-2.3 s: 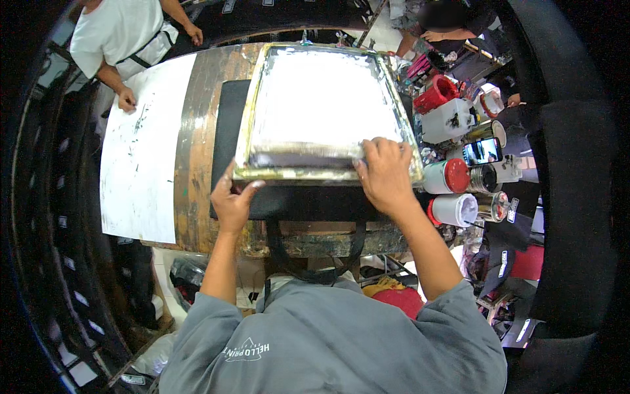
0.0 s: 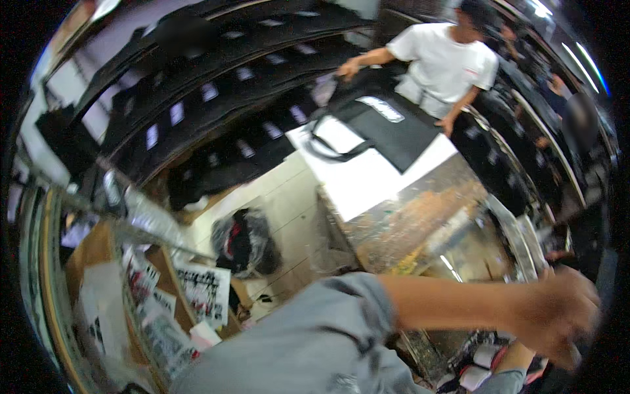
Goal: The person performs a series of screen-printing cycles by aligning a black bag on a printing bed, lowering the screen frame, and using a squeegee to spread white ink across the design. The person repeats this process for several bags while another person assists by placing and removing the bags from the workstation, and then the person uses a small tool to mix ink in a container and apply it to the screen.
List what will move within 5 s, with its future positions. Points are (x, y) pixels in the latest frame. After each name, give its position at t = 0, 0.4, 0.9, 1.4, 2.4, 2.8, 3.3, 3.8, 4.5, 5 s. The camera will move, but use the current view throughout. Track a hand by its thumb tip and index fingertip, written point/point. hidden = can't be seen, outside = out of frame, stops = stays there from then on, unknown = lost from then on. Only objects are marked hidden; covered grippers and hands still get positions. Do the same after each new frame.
wooden screen-printing frame: (527, 251) (516, 242) (536, 263) (500, 270) (481, 270) (481, 270) (483, 268) (483, 271) (486, 269) (484, 261)
ink-covered wooden squeegee: hidden (514, 245) (520, 248) (467, 275) (472, 271) (474, 269) (470, 270) (465, 268) (462, 272) (454, 272)
left hand: (538, 356)/(542, 327) (397, 268)/(393, 243) (408, 245)/(397, 235) (426, 235)/(428, 255) (416, 248)/(418, 263) (415, 249)/(419, 263) (416, 248)/(420, 264) (414, 245)/(414, 260) (420, 245)/(422, 261) (421, 249)/(421, 264)
right hand: (542, 272)/(546, 268) (535, 266)/(538, 274) (529, 266)/(532, 274) (474, 297)/(484, 293) (481, 299)/(489, 291) (483, 298)/(491, 290) (480, 299)/(488, 290) (472, 295)/(482, 288) (468, 301)/(479, 293) (469, 286)/(471, 291)

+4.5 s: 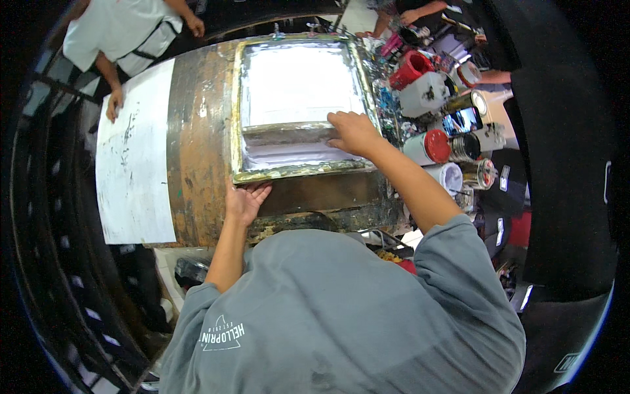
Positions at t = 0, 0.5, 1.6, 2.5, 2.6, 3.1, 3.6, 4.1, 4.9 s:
ink-covered wooden squeegee: (290, 135) (291, 136) (316, 106) (291, 141) (291, 139) (288, 134) (269, 166) (248, 138) (222, 161)
open white ink tub: (446, 178) (446, 178) (446, 178) (446, 178) (446, 178) (446, 178) (446, 178) (446, 178) (405, 197)
left hand: (229, 172)/(253, 170) (233, 174)/(256, 172) (240, 178)/(260, 178) (226, 169)/(256, 179) (232, 170)/(256, 175) (217, 119)/(240, 118) (262, 130)/(256, 134) (225, 129)/(234, 132) (200, 153)/(210, 153)
right hand: (332, 144)/(334, 124) (316, 131)/(331, 123) (347, 91)/(355, 104) (326, 134)/(319, 152) (326, 131)/(319, 146) (326, 101)/(319, 122) (253, 118)/(271, 115) (418, 190)/(444, 198) (386, 203)/(417, 198)

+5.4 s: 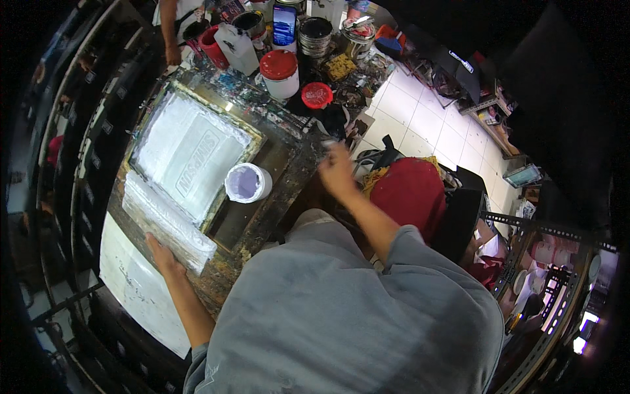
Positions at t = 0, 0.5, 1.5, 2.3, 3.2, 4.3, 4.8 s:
ink-covered wooden squeegee: (165, 225) (176, 226) (176, 195) (178, 181) (174, 163) (170, 170) (178, 171)
small ink scraper: hidden hidden (366, 129) (369, 121) (220, 172) (239, 176) (209, 164)
left hand: (149, 236)/(156, 229) (154, 238)/(167, 230) (150, 208)/(161, 203) (154, 200)/(169, 188) (157, 179)/(175, 179) (157, 190)/(175, 191) (164, 193)/(182, 194)
right hand: (324, 162)/(327, 144) (359, 136)/(358, 136) (371, 125)/(373, 124) (371, 119)/(369, 116) (236, 165)/(224, 165) (251, 169)/(245, 168) (227, 160)/(217, 162)

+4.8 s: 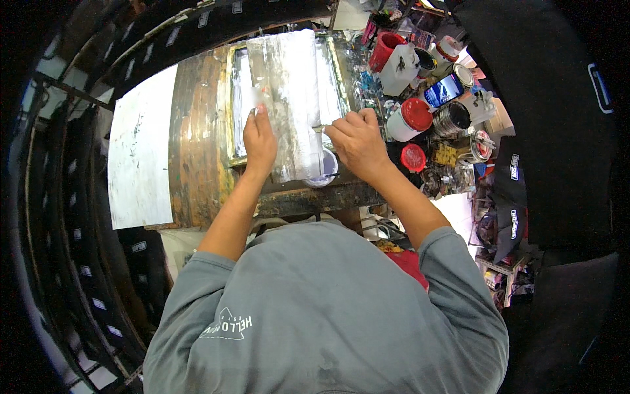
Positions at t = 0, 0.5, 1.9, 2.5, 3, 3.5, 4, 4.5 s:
ink-covered wooden squeegee: (287, 104) (285, 100) (289, 105) (276, 97) (285, 104) (290, 112) (285, 106) (275, 95)
small ink scraper: (321, 129) (326, 152) (320, 156) (324, 158) (331, 75) (318, 109) (318, 154) (324, 161)
left hand: (262, 107)/(270, 123) (262, 104)/(268, 113) (262, 113)/(268, 116) (251, 106)/(258, 109) (259, 116)/(266, 120) (262, 122)/(269, 125) (260, 113)/(266, 117) (252, 105)/(259, 109)
right hand: (335, 141)/(329, 135) (336, 169)/(331, 165) (334, 161)/(328, 157) (338, 166)/(336, 163) (343, 87)/(343, 83) (334, 120)/(326, 114) (333, 166)/(328, 162) (336, 164)/(333, 161)

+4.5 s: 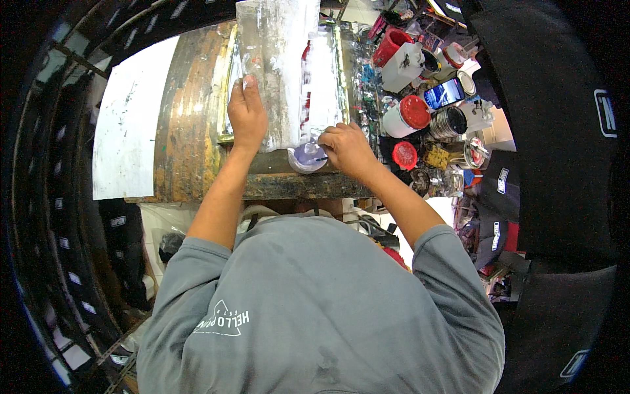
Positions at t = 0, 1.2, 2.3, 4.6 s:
ink-covered wooden squeegee: (276, 71) (284, 90) (281, 81) (281, 84)
small ink scraper: (315, 146) (348, 16) (316, 132) (332, 20)
left hand: (251, 78)/(257, 84) (253, 101)/(258, 108) (250, 93)/(254, 102) (253, 92)/(261, 101)
right hand: (327, 150)/(324, 147) (355, 28)/(355, 23) (328, 138)/(325, 134) (347, 44)/(342, 32)

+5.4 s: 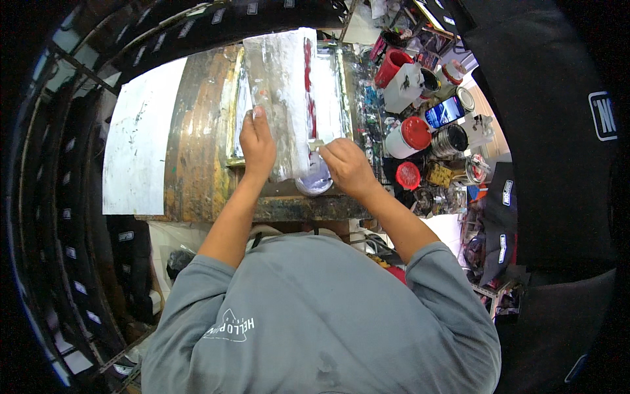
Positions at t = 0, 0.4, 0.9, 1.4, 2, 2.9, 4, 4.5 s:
ink-covered wooden squeegee: (283, 102) (270, 91) (285, 94) (301, 101) (296, 75) (291, 85) (254, 61) (269, 64)
small ink scraper: (316, 146) (318, 177) (338, 164) (345, 49) (317, 172) (320, 197) (311, 173) (320, 175)
left hand: (260, 110)/(266, 116) (248, 101)/(254, 104) (258, 99)/(264, 107) (272, 98)/(280, 103) (271, 75)/(278, 83) (264, 83)/(274, 91) (282, 62)/(295, 83) (293, 63)/(307, 80)
right hand: (329, 162)/(321, 151) (329, 188)/(324, 178) (342, 170)/(341, 165) (347, 62)/(348, 55) (321, 179)/(323, 174) (328, 204)/(329, 197) (303, 172)/(307, 166) (319, 179)/(322, 172)

